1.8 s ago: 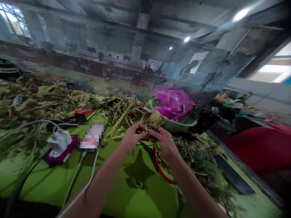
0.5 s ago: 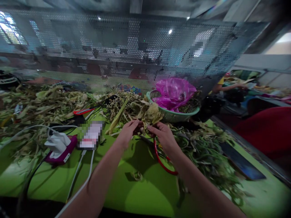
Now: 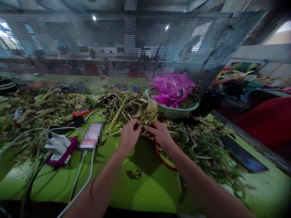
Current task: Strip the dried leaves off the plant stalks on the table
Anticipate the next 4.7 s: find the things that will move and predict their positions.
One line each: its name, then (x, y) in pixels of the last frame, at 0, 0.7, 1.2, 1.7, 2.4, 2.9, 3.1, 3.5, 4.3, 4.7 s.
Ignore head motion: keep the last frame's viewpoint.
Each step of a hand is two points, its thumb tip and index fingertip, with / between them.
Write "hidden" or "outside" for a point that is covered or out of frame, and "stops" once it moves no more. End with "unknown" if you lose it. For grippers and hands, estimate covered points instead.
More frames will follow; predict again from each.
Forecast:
left hand: (141, 126)/(141, 127) (143, 124)/(140, 122) (146, 127)/(144, 125) (146, 125)/(144, 128) (145, 124)/(144, 125) (145, 123)/(143, 127) (144, 122)/(142, 125) (144, 123)/(143, 127) (140, 123)/(140, 123) (139, 120)/(138, 121)
right hand: (144, 126)/(146, 130) (144, 130)/(147, 132) (148, 124)/(147, 125) (148, 124)/(146, 124) (147, 125)/(147, 124) (147, 127)/(148, 126) (146, 126)/(148, 125) (150, 122)/(149, 121) (153, 120)/(152, 118) (146, 127)/(145, 127)

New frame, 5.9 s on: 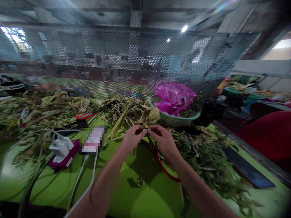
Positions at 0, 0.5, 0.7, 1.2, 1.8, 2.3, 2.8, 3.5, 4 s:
right hand: (149, 131)/(148, 128) (150, 130)/(150, 132) (151, 129)/(151, 130) (150, 130)/(151, 130) (148, 132)/(149, 130) (150, 131)/(151, 128) (151, 130)/(153, 129) (151, 131)/(153, 131) (152, 131)/(154, 132)

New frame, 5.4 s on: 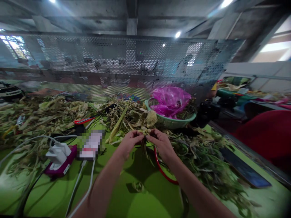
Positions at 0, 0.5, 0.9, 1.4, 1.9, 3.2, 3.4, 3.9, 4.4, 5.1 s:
left hand: (146, 135)/(143, 136) (145, 134)/(141, 132) (143, 131)/(140, 133) (140, 130)/(140, 134) (144, 133)/(142, 134) (139, 128)/(138, 128) (141, 130)/(141, 130) (143, 134)/(144, 132) (140, 130)/(139, 129) (144, 135)/(145, 132)

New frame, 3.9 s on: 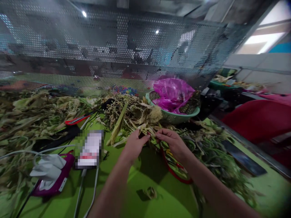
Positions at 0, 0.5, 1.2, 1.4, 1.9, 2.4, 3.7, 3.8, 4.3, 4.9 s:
plant stalk with dried leaves: (150, 131) (148, 130) (151, 132) (148, 132) (147, 132) (148, 131) (144, 133) (144, 133) (144, 133) (146, 134)
left hand: (151, 135)/(151, 132) (147, 130)/(146, 129) (153, 137)/(153, 132) (146, 131)/(144, 129) (145, 131)/(143, 129) (147, 133)/(147, 131) (139, 129)/(137, 127) (139, 129)/(137, 127) (139, 129)/(137, 127) (144, 131)/(143, 128)
right hand: (156, 134)/(157, 138) (153, 139)/(152, 138) (158, 131)/(158, 134) (157, 133)/(158, 132) (151, 142)/(151, 140) (156, 134)/(155, 135) (152, 140)/(155, 144) (150, 148)/(153, 149) (162, 134)/(161, 146) (151, 142)/(155, 145)

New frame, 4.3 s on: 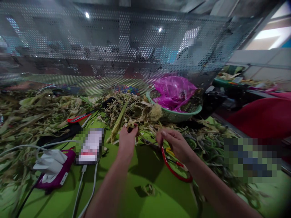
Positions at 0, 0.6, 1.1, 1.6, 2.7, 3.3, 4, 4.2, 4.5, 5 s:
plant stalk with dried leaves: (143, 130) (146, 132) (148, 131) (149, 130) stops
left hand: (138, 126)/(137, 125) (143, 128)/(142, 126) (146, 131)/(145, 128) (147, 131)/(147, 128) (151, 130)/(149, 133) (151, 131)/(150, 135) (147, 133)/(147, 133) (149, 133)/(149, 132) (155, 134)/(153, 134) (152, 134)/(148, 135)
right hand: (161, 132)/(160, 143) (150, 140)/(154, 142) (153, 134)/(154, 137) (156, 130)/(156, 136) (152, 134)/(154, 137) (154, 135)/(154, 136) stops

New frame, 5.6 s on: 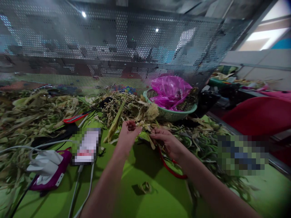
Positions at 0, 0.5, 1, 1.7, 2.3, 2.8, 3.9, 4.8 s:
left hand: (142, 127)/(135, 123) (143, 127)/(141, 129) (145, 129)/(143, 128) (143, 127)/(143, 129) (138, 125)/(137, 127) (139, 126)/(138, 127) (138, 124)/(138, 124) (146, 131)/(143, 126)
right hand: (150, 135)/(153, 137) (149, 134)/(150, 133) (151, 132)/(150, 130) (151, 133)/(151, 131) (154, 129)/(152, 126) (148, 135)/(148, 136) (155, 127)/(153, 128) (154, 131)/(155, 128)

